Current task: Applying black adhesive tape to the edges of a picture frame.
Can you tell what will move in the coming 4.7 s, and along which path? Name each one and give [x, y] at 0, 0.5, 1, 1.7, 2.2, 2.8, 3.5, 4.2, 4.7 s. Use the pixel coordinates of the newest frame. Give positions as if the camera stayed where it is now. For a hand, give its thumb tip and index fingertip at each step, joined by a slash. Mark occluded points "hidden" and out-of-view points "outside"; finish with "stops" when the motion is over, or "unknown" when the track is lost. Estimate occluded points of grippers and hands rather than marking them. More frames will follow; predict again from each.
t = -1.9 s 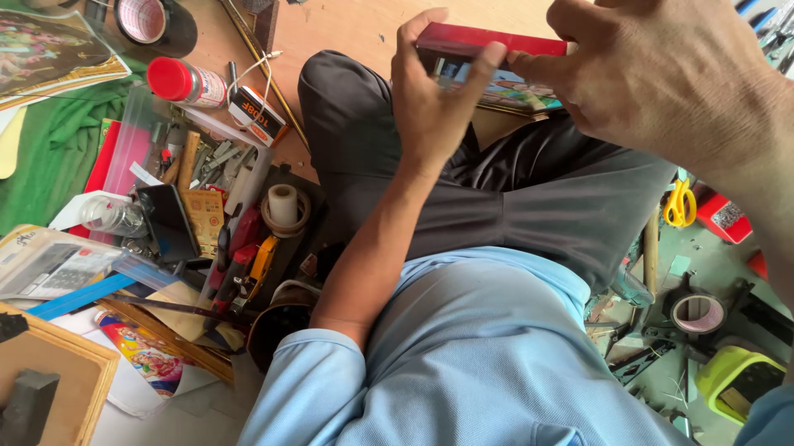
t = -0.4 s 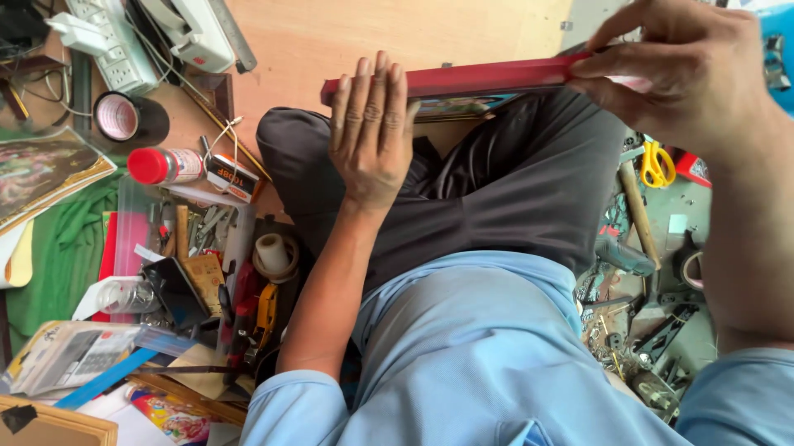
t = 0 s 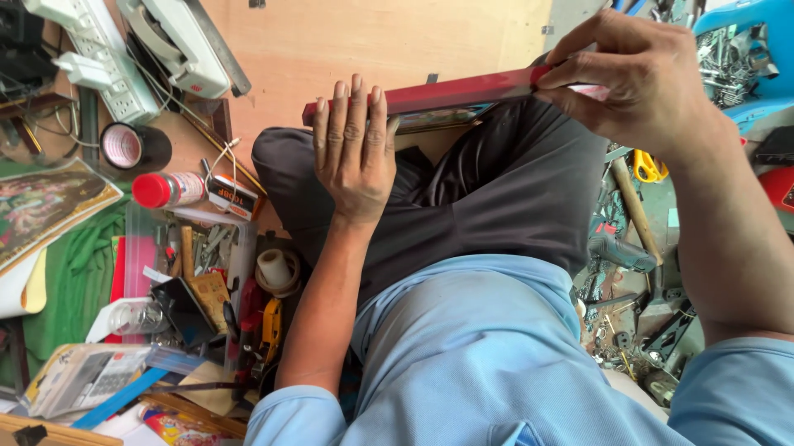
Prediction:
maroon-edged picture frame: [428, 102] [406, 102] [369, 122] [366, 123] [398, 120] [409, 126] [410, 128] [396, 132] [384, 139]
maroon tape roll: [589, 87] [585, 79] [534, 98] [510, 92] hidden hidden hidden hidden [577, 86]
left hand: [396, 114]/[379, 87] [439, 111]/[436, 77] [465, 124]/[483, 83] [467, 120]/[481, 81] [460, 141]/[443, 91] [321, 133]/[290, 113] [327, 110]/[328, 117] [314, 109]/[321, 125] [299, 122]/[312, 133]
right hand: [541, 93]/[547, 82] [531, 101]/[537, 89] [489, 119]/[494, 70] [481, 104]/[502, 58] [508, 107]/[513, 87] [512, 102]/[518, 95] [491, 122]/[469, 102] [476, 121]/[481, 108] [451, 123]/[454, 108]

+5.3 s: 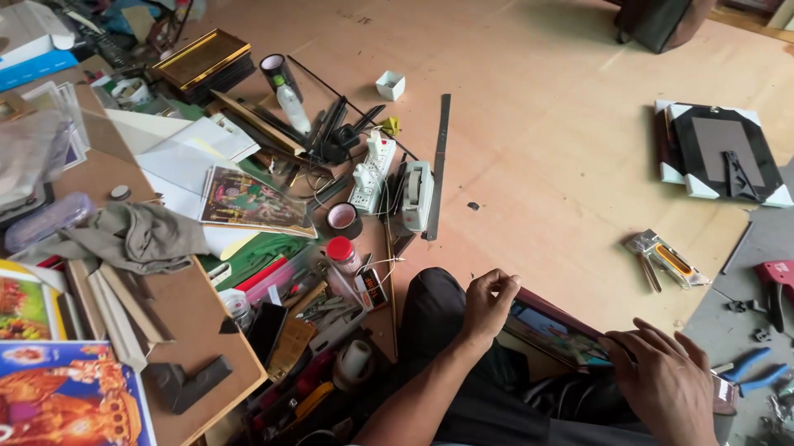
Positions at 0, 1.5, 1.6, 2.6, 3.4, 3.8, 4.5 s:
maroon-edged picture frame: [558, 332] [560, 327] [561, 326] [572, 334] [600, 364] [596, 357] [571, 343]
maroon tape roll: [722, 394] [721, 394] [721, 394] [721, 394] [721, 394] [721, 394] [711, 374]
left hand: [518, 279]/[512, 296] [513, 277]/[528, 281] [515, 277]/[533, 277] [508, 275]/[523, 266] [529, 289]/[543, 281] [520, 281]/[526, 297] [512, 270]/[520, 290]
right hand: [609, 348]/[614, 336] [576, 323]/[575, 314] [573, 319]/[578, 316] [528, 311]/[525, 295] [537, 311]/[540, 292] [533, 306]/[537, 280] [629, 350]/[628, 325]

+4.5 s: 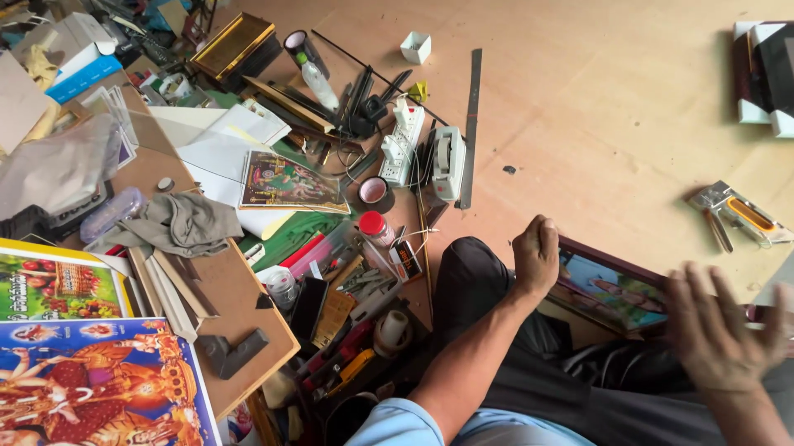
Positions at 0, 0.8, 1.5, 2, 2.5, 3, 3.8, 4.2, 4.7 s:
maroon-edged picture frame: [610, 291] [630, 294] [610, 295] [611, 276] [648, 303] [627, 297] [620, 304] [636, 304] [631, 282]
maroon tape roll: [767, 320] [784, 339] [751, 355] [739, 341] [734, 335] [700, 320] [742, 348] [755, 349] [755, 319]
left hand: [548, 220]/[556, 241] [549, 238]/[560, 242] [532, 244]/[546, 247] [576, 216]/[570, 213] outside [694, 284]/[668, 265] [759, 323]/[724, 300] outside/[774, 340] [769, 320]/[759, 323]
right hand: [673, 296]/[673, 271] [711, 334]/[741, 324] [709, 343]/[720, 328] [700, 329]/[712, 311] [705, 331]/[725, 311] [672, 331]/[690, 304] [679, 336]/[703, 323] [694, 350]/[740, 332] outside

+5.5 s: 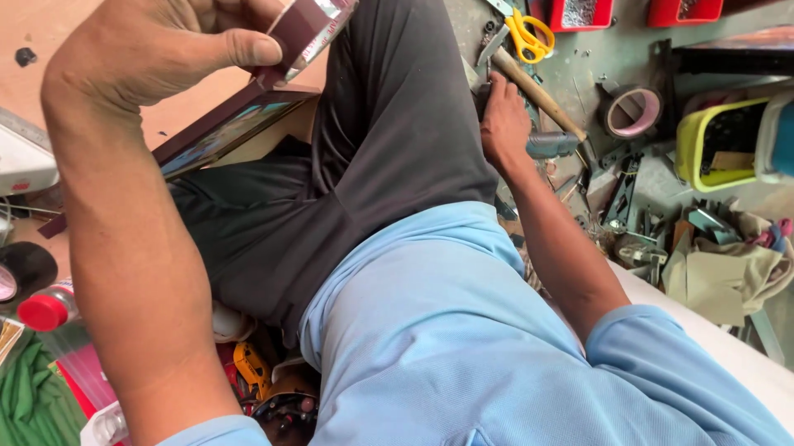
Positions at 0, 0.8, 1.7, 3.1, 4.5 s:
maroon tape roll: [313, 27] [308, 28] [301, 88] [314, 85] [333, 54]
small utility knife: hidden hidden outside [356, 84] [330, 113]
teal power drill: [527, 145] [549, 181] hidden [546, 198] [546, 198]
left hand: [274, 53]/[285, 32] [283, 47]/[296, 32] [286, 103]/[299, 105] [301, 94]/[306, 95] [323, 72]/[320, 58]
right hand: [461, 106]/[492, 75] [526, 146]/[552, 122] [409, 41]/[414, 26] [368, 111]/[367, 115] [309, 129]/[325, 135]

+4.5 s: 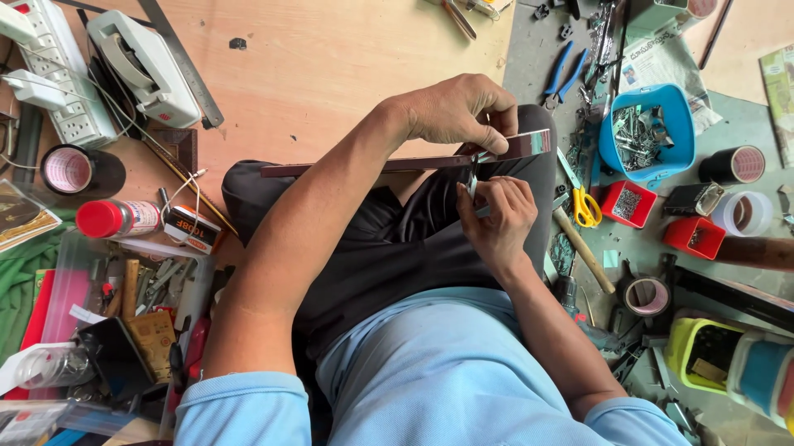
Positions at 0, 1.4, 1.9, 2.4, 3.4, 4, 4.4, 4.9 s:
maroon-edged picture frame: [385, 166] [385, 166] [385, 166] [385, 166] [391, 169] [380, 170] [428, 156] [425, 158]
maroon tape roll: [519, 145] [530, 84] [746, 120] [740, 228] [618, 253] [593, 258] outside [791, 252]
small utility knife: [473, 180] [490, 168] [787, 108] [705, 162] [613, 205] [581, 207] [773, 220] outside
left hand: [505, 152]/[505, 142] [534, 116]/[530, 105] [507, 140]/[515, 135] [498, 131]/[501, 124] [441, 167]/[436, 147] [429, 163]/[460, 144] [458, 155]/[485, 142] [443, 142]/[473, 134]
right hand: [461, 184]/[475, 194] [485, 174]/[496, 181] [589, 119]/[580, 105] [547, 181]/[526, 200] [508, 199]/[503, 205] [497, 209]/[493, 214] [618, 183]/[591, 192] [679, 236]/[676, 237]

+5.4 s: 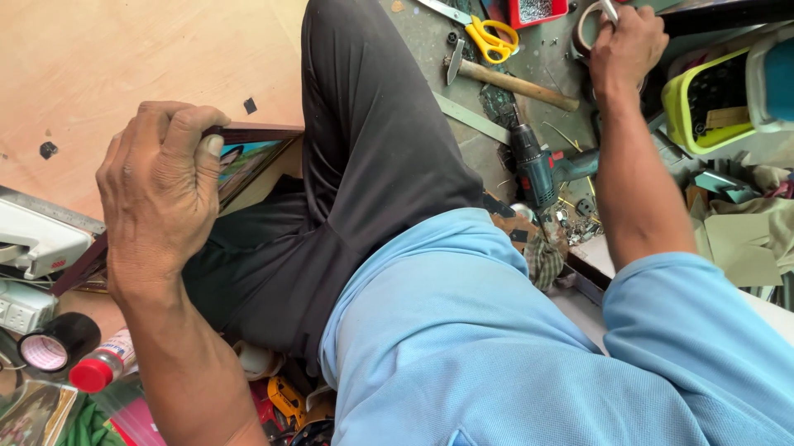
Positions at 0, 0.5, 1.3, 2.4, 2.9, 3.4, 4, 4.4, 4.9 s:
maroon-edged picture frame: [217, 173] [210, 175] [153, 225] [222, 186] [184, 194] [205, 200] [191, 251] [143, 276] [232, 339]
maroon tape roll: [598, 27] [553, 99] stops
small utility knife: [609, 11] [527, 59] [489, 120] [489, 120] [489, 120] [489, 120] [489, 120] [489, 120] hidden
striped cloth rag: [545, 260] [545, 260] [529, 268] outside outside [29, 406] outside outside outside
left hand: [219, 131]/[216, 119] [216, 140]/[224, 123] [213, 154]/[165, 104] [113, 236]/[94, 214] [29, 218]/[72, 211] [36, 227]/[80, 216] [50, 275]/outside [42, 328]/outside [131, 355]/[111, 324]
right hand: [611, 16]/[613, 11] [534, 65]/[540, 54] [544, 296]/[538, 287] [109, 310]/[16, 264] [168, 228]/[148, 181] [308, 193]/[299, 158] [309, 264]/[294, 243] [319, 203]/[307, 172] [137, 341]/[109, 294]

